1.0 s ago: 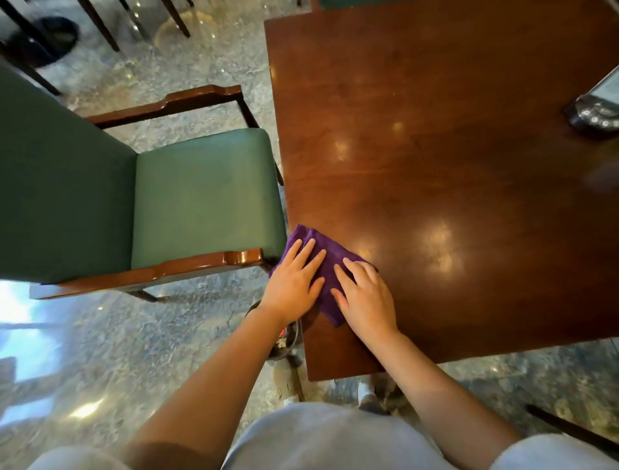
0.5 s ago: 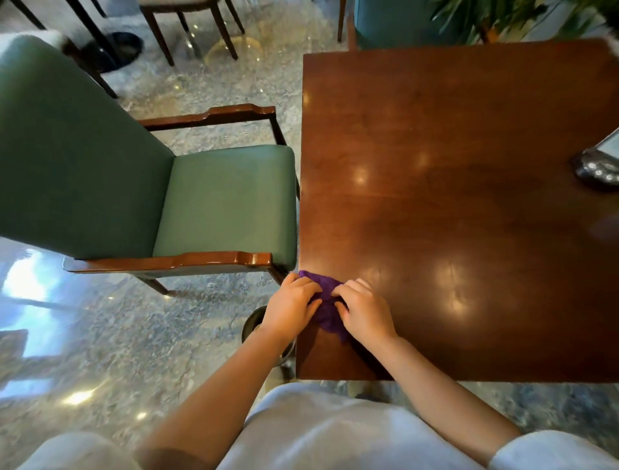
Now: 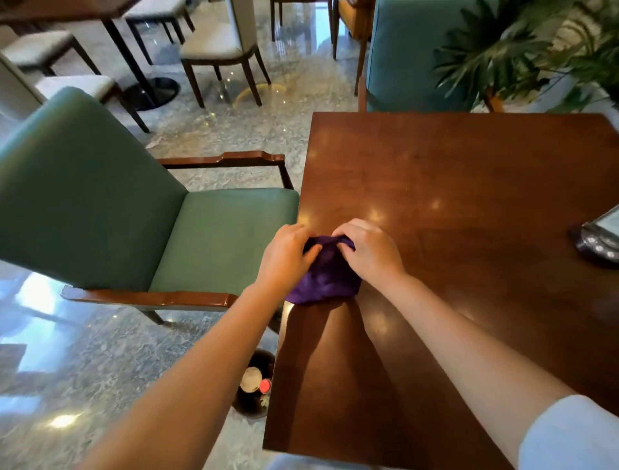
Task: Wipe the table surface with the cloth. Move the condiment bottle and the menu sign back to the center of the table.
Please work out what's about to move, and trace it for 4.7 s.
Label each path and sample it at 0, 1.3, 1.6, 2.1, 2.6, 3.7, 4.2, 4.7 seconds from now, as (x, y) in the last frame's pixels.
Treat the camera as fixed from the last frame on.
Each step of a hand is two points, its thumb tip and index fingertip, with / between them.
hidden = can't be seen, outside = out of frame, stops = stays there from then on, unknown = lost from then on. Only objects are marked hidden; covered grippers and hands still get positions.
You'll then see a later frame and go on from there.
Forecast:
purple cloth: (326, 270) (331, 221) (331, 227) stops
white condiment bottle: hidden hidden outside outside outside outside (539, 235) (465, 213)
left hand: (317, 245)/(315, 238) (329, 241)/(326, 218) (344, 234)/(331, 232) (478, 266)/(468, 244) (593, 312)/(564, 282) (573, 332)/(543, 297) (566, 335)/(537, 300) (563, 332)/(534, 299)
right hand: (342, 244)/(334, 237) (337, 240)/(339, 218) (368, 235)/(370, 224) (513, 256)/(512, 241) outside outside (554, 239)/(553, 210) (469, 217)/(460, 192)

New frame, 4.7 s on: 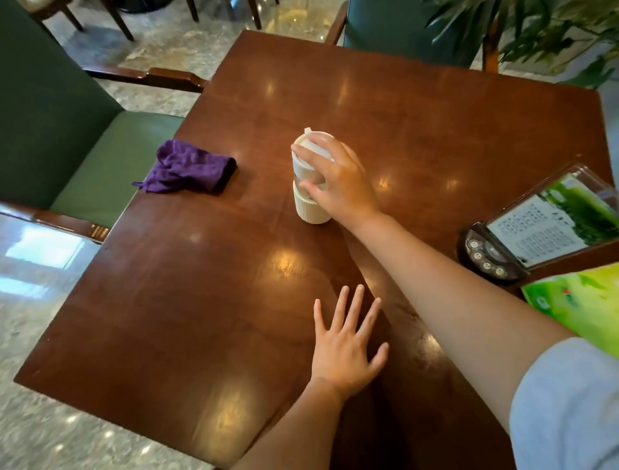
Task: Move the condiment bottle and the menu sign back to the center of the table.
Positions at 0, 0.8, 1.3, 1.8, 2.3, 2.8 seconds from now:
acrylic menu sign with black base: (535, 228) (535, 228) (525, 229) (476, 207) (392, 194) (384, 188)
right hand: (306, 184)/(296, 149) (386, 196)/(390, 162) outside (557, 166)/(544, 152) (437, 143)/(420, 140) (422, 136)/(406, 133)

